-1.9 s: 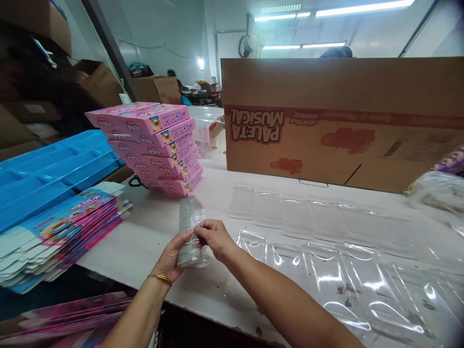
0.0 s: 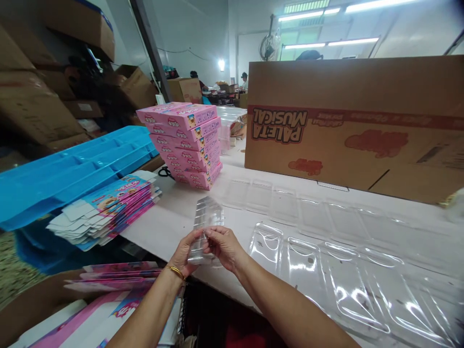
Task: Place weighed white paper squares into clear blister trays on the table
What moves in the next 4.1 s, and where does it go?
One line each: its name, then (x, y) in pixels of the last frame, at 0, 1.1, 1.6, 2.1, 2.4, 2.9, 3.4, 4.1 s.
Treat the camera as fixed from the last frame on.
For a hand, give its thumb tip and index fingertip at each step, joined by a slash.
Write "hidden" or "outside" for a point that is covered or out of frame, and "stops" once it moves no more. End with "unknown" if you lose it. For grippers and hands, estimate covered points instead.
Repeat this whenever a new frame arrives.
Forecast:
stack of clear blister trays: (207, 230) (206, 235) (142, 253) outside stops
clear blister tray: hidden (234, 235) (234, 235) (234, 235) (236, 247) (226, 245) (240, 260) (236, 269)
clear blister tray: hidden hidden (209, 230) (195, 242) (195, 233) stops
left hand: (205, 231)/(208, 235) (199, 234)/(201, 247) (148, 261)/(148, 248) unknown
right hand: (207, 231)/(205, 234) (205, 233)/(201, 238) (217, 235)/(218, 239) (213, 237)/(211, 241) (257, 260)/(250, 260) (260, 259)/(254, 255) (251, 257)/(247, 257) (250, 258)/(244, 264)

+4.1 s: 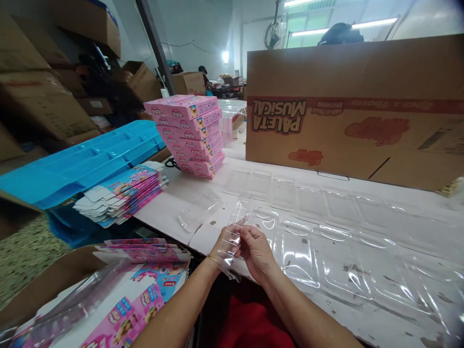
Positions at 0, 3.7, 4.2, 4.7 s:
clear blister tray: (232, 240) (245, 227) stops
clear blister tray: (198, 212) (217, 223) hidden hidden
left hand: (245, 230)/(248, 221) (225, 228)/(212, 214) unknown

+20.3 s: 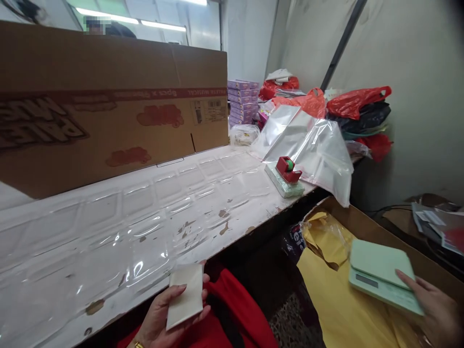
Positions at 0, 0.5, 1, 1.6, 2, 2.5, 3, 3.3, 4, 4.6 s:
stack of white paper squares: (185, 295) (171, 303) (178, 300) (196, 283) (205, 285) (197, 291) (191, 290) (190, 293) (193, 294) (200, 297)
mint green digital scale: (383, 276) (258, 222) (249, 214) stops
left hand: (190, 288)/(194, 268) (175, 296)/(185, 272) (181, 294)/(188, 273) (200, 277)/(206, 266) (210, 279)/(219, 263) (203, 305)/(214, 277) (203, 299)/(206, 286) (200, 305)/(204, 279) (204, 302)/(210, 275) (210, 307)/(211, 297)
right hand: (399, 272)/(402, 267) (266, 216)/(266, 212) (267, 218)/(264, 214) (262, 233)/(258, 230) (219, 269)/(213, 247) (205, 279)/(195, 258) (206, 289)/(189, 276) (203, 300)/(188, 282) (207, 296)/(194, 284) (209, 286)/(205, 290)

